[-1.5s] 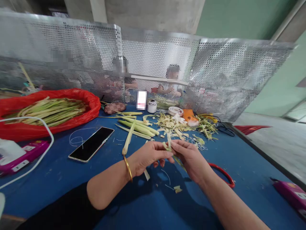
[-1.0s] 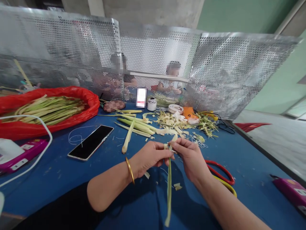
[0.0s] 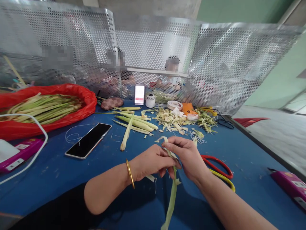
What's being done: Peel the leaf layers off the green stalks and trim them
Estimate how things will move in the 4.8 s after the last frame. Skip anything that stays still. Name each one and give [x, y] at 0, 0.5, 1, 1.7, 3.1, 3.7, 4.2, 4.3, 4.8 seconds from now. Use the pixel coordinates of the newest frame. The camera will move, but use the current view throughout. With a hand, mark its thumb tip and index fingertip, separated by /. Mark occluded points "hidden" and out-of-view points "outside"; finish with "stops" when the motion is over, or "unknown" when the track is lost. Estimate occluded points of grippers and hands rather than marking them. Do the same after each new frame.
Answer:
pale green leaf strips: [173, 161] [170, 148] [166, 138] [162, 133] [168, 145] [168, 148] [171, 158] stops
left hand: [177, 165]/[179, 175] [172, 140]/[178, 150] [171, 139]/[175, 138] [166, 133]/[168, 132] [170, 139]/[167, 153] [171, 145]/[168, 158] [171, 155]/[173, 163] [171, 156]/[171, 165] [176, 161]/[175, 170]
right hand: [164, 143]/[166, 149] [181, 130]/[176, 131] [161, 145]/[158, 151] [173, 138]/[173, 142] [166, 137]/[164, 146] [166, 139]/[169, 145] [164, 139]/[162, 145] [161, 143]/[163, 150] [162, 143]/[167, 148]

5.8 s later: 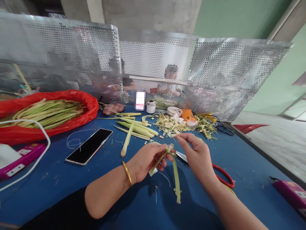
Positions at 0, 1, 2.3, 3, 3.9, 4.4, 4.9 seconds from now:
pale green leaf strips: [170, 151] [170, 155] [174, 154] [164, 163] [160, 146] [159, 149] [160, 152]
left hand: [170, 144]/[175, 153] [171, 150]/[171, 158] [174, 151]/[172, 154] [173, 161]/[169, 168] [165, 135]/[168, 139] [168, 143]/[169, 144] [163, 137]/[166, 139]
right hand: [178, 137]/[175, 140] [168, 145]/[170, 152] [170, 145]/[168, 149] [164, 154]/[164, 153] [162, 164]/[153, 162] [159, 161]/[155, 163] [167, 159]/[161, 158]

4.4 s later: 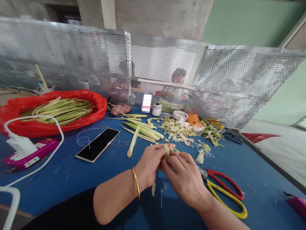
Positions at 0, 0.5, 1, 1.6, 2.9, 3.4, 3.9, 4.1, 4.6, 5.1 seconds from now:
pale green leaf strips: [167, 152] [168, 155] [168, 151] [168, 149] [175, 151] [174, 150] [164, 145] [170, 148] [176, 156] [175, 153]
left hand: [176, 146]/[176, 148] [171, 140]/[174, 142] [174, 147]/[176, 150] [170, 143]/[173, 148] [182, 152]/[181, 152] [181, 153]/[178, 150] [164, 140]/[162, 143] [173, 149]/[170, 152] [179, 164]/[180, 167] [178, 160]/[179, 157]
right hand: [167, 164]/[162, 166] [175, 162]/[169, 162] [173, 158]/[170, 158] [177, 152]/[175, 158] [178, 148]/[178, 155] [177, 146]/[180, 156] [173, 152]/[175, 140] [179, 151]/[172, 146] [182, 150]/[180, 156] [179, 149]/[180, 159]

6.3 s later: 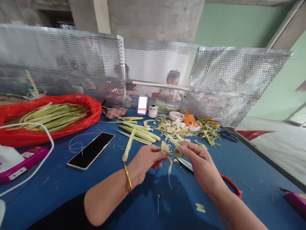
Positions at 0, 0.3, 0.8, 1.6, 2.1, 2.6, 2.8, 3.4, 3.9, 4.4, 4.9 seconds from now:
pale green leaf strips: [168, 150] [168, 150] [168, 153] [171, 160] [184, 189] [183, 177] [183, 172] [170, 153] [157, 146] [161, 147] [157, 144]
left hand: [172, 153]/[169, 158] [171, 152]/[169, 156] [170, 157]/[170, 160] [172, 166]/[171, 174] [183, 203]/[174, 204] [187, 190]/[183, 195] [188, 179]/[181, 189] [177, 158]/[175, 164] [165, 145]/[163, 151] [170, 153]/[168, 151] [163, 145]/[161, 147]
right hand: [180, 146]/[182, 157] [178, 155]/[186, 164] [174, 153]/[182, 163] [172, 151]/[171, 152] [174, 148]/[179, 159] [182, 139]/[184, 148] [180, 141]/[180, 148] [181, 140]/[178, 147] [173, 143]/[173, 151] [156, 156]/[158, 167] [157, 166]/[157, 175]

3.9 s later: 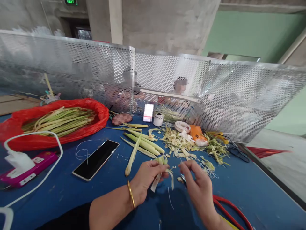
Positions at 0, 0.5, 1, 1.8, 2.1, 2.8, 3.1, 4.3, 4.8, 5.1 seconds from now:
pale green leaf strips: [163, 163] [167, 165] [163, 161] [165, 167] [164, 167] [171, 174] [171, 177] [179, 189] [178, 196] [179, 201]
left hand: [172, 164]/[169, 169] [177, 176]/[174, 171] [170, 163]/[167, 164] [173, 171]/[168, 171] [174, 172]/[168, 172] [176, 182]/[176, 181] [178, 175]/[175, 185] [184, 196]/[172, 211] [180, 196]/[175, 205] [180, 210]/[177, 221]
right hand: [180, 163]/[179, 171] [162, 175]/[162, 186] [162, 187]/[161, 198] [173, 174]/[172, 179] [174, 173]/[171, 178] [175, 165]/[173, 176] [172, 168]/[173, 175] [173, 171]/[175, 176] [171, 172]/[175, 181] [171, 173]/[174, 182]

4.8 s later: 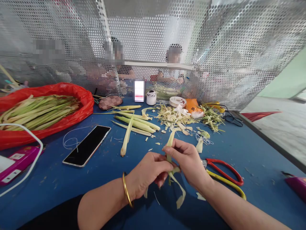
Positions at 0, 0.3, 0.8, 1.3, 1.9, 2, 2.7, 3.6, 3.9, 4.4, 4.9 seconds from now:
pale green leaf strips: [172, 167] [173, 171] [161, 145] [162, 142] [159, 141] [160, 141] [159, 143] [166, 150] [166, 149] [166, 151] [168, 155]
left hand: [175, 167]/[169, 176] [175, 179]/[171, 189] [163, 138]/[167, 146] [169, 147]/[167, 139] [164, 143]/[161, 141] [163, 142]/[163, 140] [164, 140]/[161, 145] [175, 153]/[170, 155] [173, 152]/[169, 157] [174, 157]/[170, 160] [169, 147]/[169, 164]
right hand: [164, 147]/[168, 155] [163, 148]/[168, 156] [175, 142]/[174, 149] [163, 152]/[165, 164] [164, 157]/[166, 168] [172, 146]/[170, 145] [169, 150]/[170, 158] [169, 143]/[171, 148] [168, 144]/[172, 150] [170, 145]/[173, 148] [181, 132]/[179, 137]

